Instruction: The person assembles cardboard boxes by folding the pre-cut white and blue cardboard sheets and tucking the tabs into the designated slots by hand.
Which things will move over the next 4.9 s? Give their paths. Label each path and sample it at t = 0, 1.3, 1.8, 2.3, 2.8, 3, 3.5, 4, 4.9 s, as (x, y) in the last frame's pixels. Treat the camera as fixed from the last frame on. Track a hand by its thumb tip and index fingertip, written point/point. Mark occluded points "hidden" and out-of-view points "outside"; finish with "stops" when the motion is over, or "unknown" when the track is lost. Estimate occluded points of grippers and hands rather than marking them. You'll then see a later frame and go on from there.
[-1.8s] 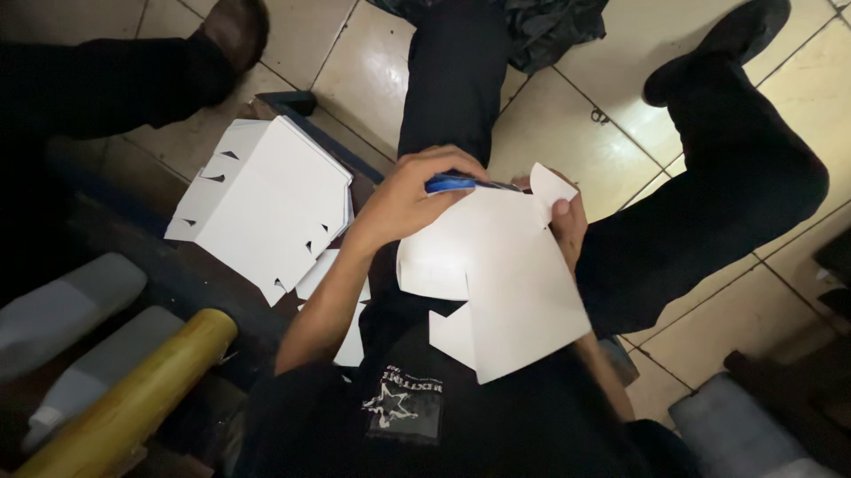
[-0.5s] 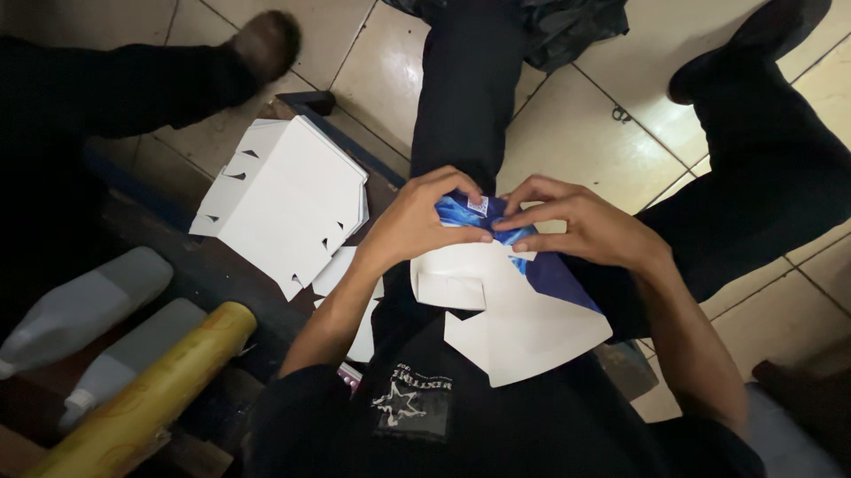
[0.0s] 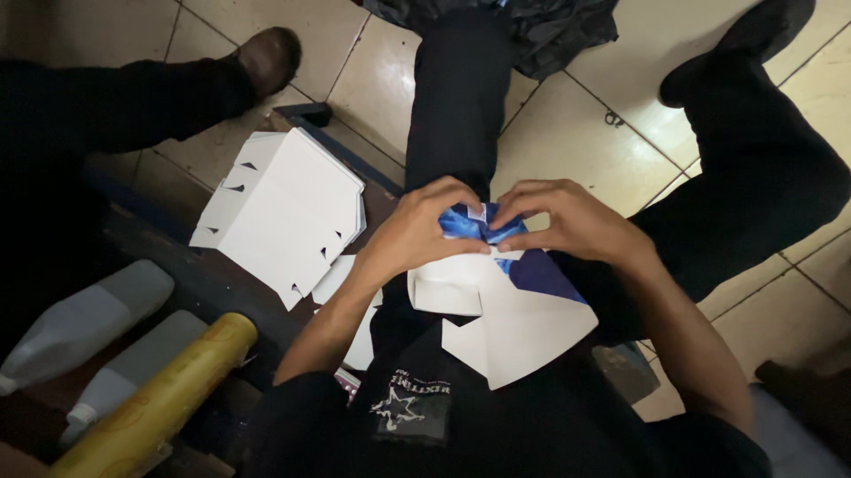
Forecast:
blue and white cardboard box: (497, 285) (465, 280) (453, 244) (473, 194) (473, 188) stops
left hand: (486, 249)/(476, 212) (447, 226)/(444, 215) (419, 176)/(420, 163) (414, 164)/(414, 136) (390, 201)/(386, 168) (402, 198)/(385, 175) (415, 193)/(380, 175) (422, 190)/(392, 167) (437, 193)/(407, 158)
right hand: (508, 255)/(496, 230) (462, 220)/(485, 211) (505, 207)/(477, 164) (543, 215)/(561, 165) (548, 223)/(549, 167) (538, 223)/(566, 167) (526, 223)/(567, 167) (511, 221)/(560, 168) (511, 224)/(556, 170)

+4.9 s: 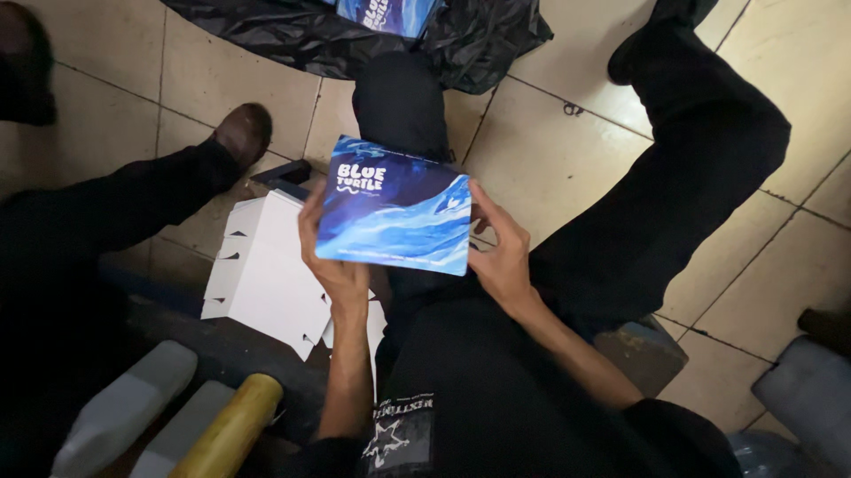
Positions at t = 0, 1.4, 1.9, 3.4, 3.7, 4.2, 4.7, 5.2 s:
blue and white cardboard box: (396, 207) (393, 173) (395, 162) (395, 142) (414, 129) outside outside (307, 7)
left hand: (367, 219)/(337, 194) (340, 177)/(317, 146) (362, 175)/(358, 171) (362, 158)/(335, 135) (372, 155)/(326, 111) (246, 14)/outside (291, 31)/(252, 19) (249, 48)/(239, 28)
right hand: (450, 233)/(475, 176) (402, 246)/(391, 192) (401, 244)/(394, 181) (403, 213)/(379, 177) (431, 180)/(448, 127) (476, 72)/(480, 54) (375, 0)/outside (425, 52)/(402, 23)

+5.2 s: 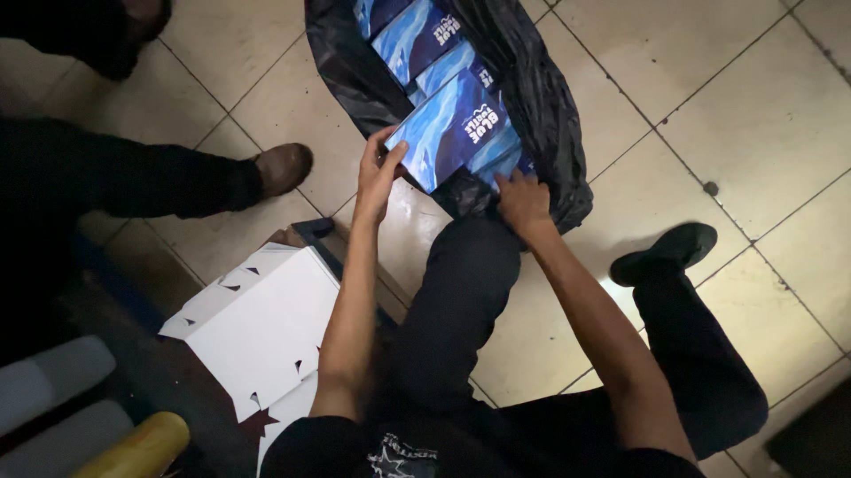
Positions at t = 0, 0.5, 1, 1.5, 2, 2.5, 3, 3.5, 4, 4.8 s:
blue and white cardboard box: (447, 130) (484, 147) (521, 172) (501, 177) (514, 172) (502, 177) (506, 169) stops
blue and white pre-cut cardboard sheet: (255, 328) (255, 328) (255, 328) (255, 328) (255, 328) (255, 328) (255, 328) (255, 328) (250, 334) (354, 298)
left hand: (408, 136)/(402, 120) (440, 151)/(442, 147) (487, 194)/(497, 190) (458, 195)/(460, 153) (467, 217)/(460, 197) (496, 224)/(480, 211) (469, 178)/(446, 183) (374, 250)/(369, 243) (340, 301)/(307, 297) (330, 295)/(335, 290)
right hand: (500, 197)/(492, 171) (546, 154)/(534, 128) (544, 163)/(517, 162) (507, 161)/(535, 163) (538, 120)/(588, 129) (529, 164)/(571, 141) (534, 191)/(575, 153) (574, 215)/(595, 191) (535, 237)/(539, 222) (395, 414)/(434, 304)

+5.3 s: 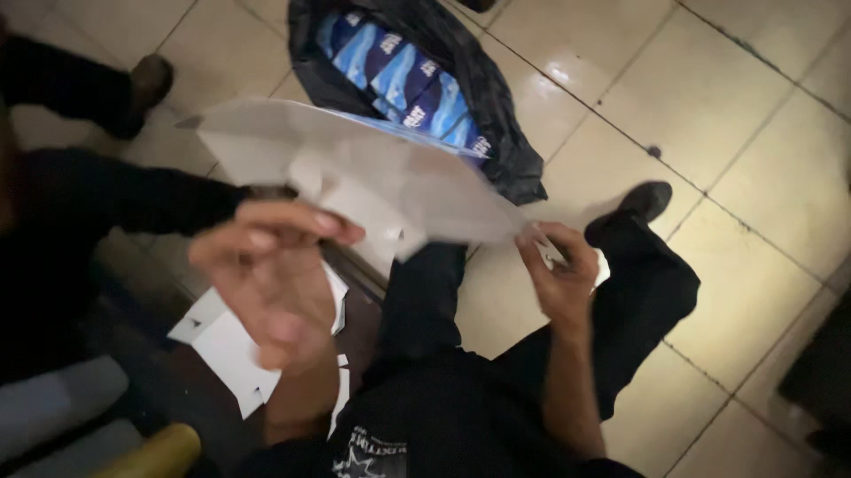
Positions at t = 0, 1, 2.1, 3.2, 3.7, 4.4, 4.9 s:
blue and white pre-cut cardboard sheet: (372, 179) (436, 271) (435, 218) (487, 176) (462, 184) (460, 190) (475, 192)
left hand: (283, 325)/(278, 238) (469, 279)/(470, 265) (491, 283)/(483, 293) (452, 299)/(453, 263) (471, 290)/(466, 271) (478, 306)/(470, 273) (479, 304)/(470, 273)
right hand: (520, 240)/(537, 225) (527, 277)/(515, 274) (497, 308)/(504, 294) (512, 263)/(508, 256) (505, 288)/(510, 263) (486, 273)/(508, 258) (488, 265)/(514, 264)

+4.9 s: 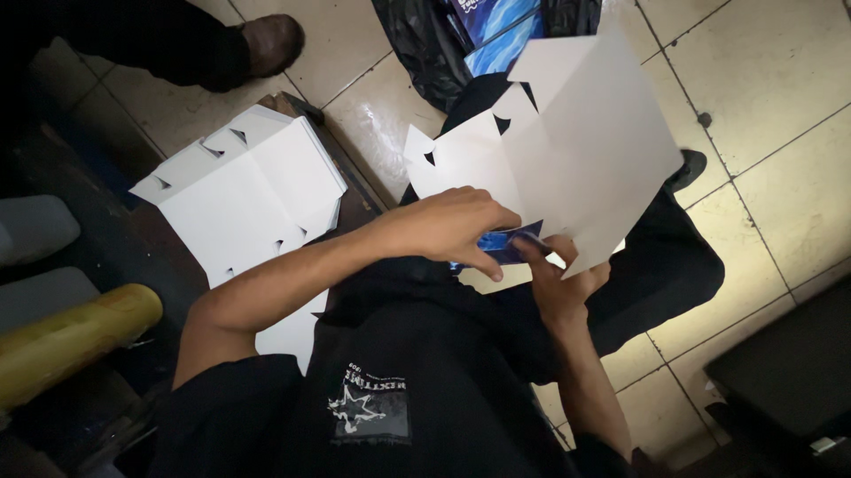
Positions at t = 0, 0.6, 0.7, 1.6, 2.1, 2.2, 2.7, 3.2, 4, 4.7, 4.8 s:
blue and white pre-cut cardboard sheet: (543, 162) (516, 152) (506, 148) (426, 131) (476, 168) (488, 160) (520, 142) (530, 177) (442, 286) (427, 298) (427, 298)
left hand: (496, 282)/(492, 242) (513, 267)/(511, 223) (507, 264)/(506, 224) (471, 220)/(468, 212) (531, 162)/(514, 137) (523, 154)/(510, 119) (463, 235)/(501, 212) (506, 242)/(518, 223) (483, 286)/(479, 282) (477, 325)/(482, 334) (477, 326)/(484, 336)
right hand: (515, 237)/(545, 244) (521, 235)/(525, 201) (518, 234)/(526, 202) (525, 246)/(535, 226) (481, 305)/(492, 267) (475, 278)/(479, 236) (519, 252)/(514, 238) (534, 274)/(578, 253) (513, 326)/(512, 300) (504, 332)/(517, 323) (499, 338)/(511, 326)

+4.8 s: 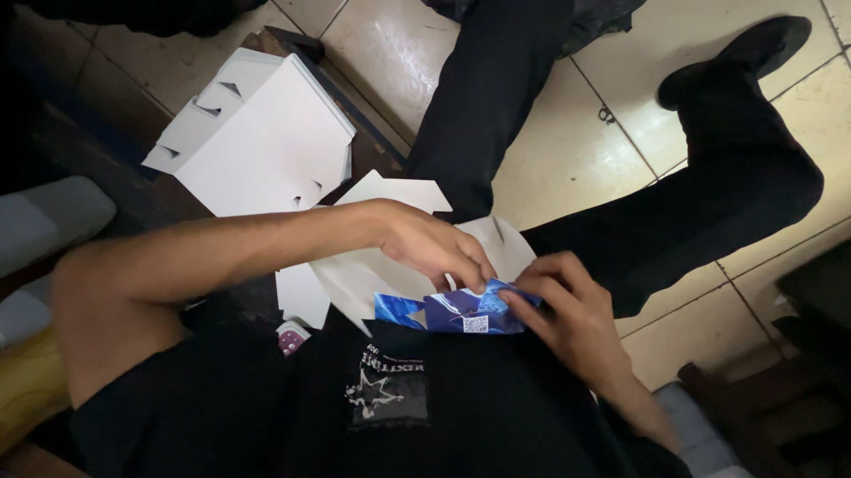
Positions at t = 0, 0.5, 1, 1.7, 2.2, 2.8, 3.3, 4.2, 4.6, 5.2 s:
blue and white pre-cut cardboard sheet: (425, 266) (416, 254) (430, 249) (456, 214) (444, 192) (454, 190) (450, 199) (465, 231) (452, 229) (448, 235)
left hand: (482, 292)/(494, 297) (460, 281)/(490, 249) (385, 346)/(426, 303) (459, 244)/(511, 238) (448, 257)/(487, 235) (452, 227)/(507, 198) (475, 246)/(520, 254) (456, 266)/(470, 253) (466, 259)/(501, 238) (462, 266)/(504, 242)
right hand: (507, 302)/(520, 288) (496, 303)/(490, 274) (497, 370)/(499, 344) (480, 275)/(469, 243) (471, 247)/(476, 234) (482, 235)/(495, 220) (485, 241)/(475, 206) (530, 284)/(515, 252) (510, 286)/(499, 261) (490, 278)/(490, 252)

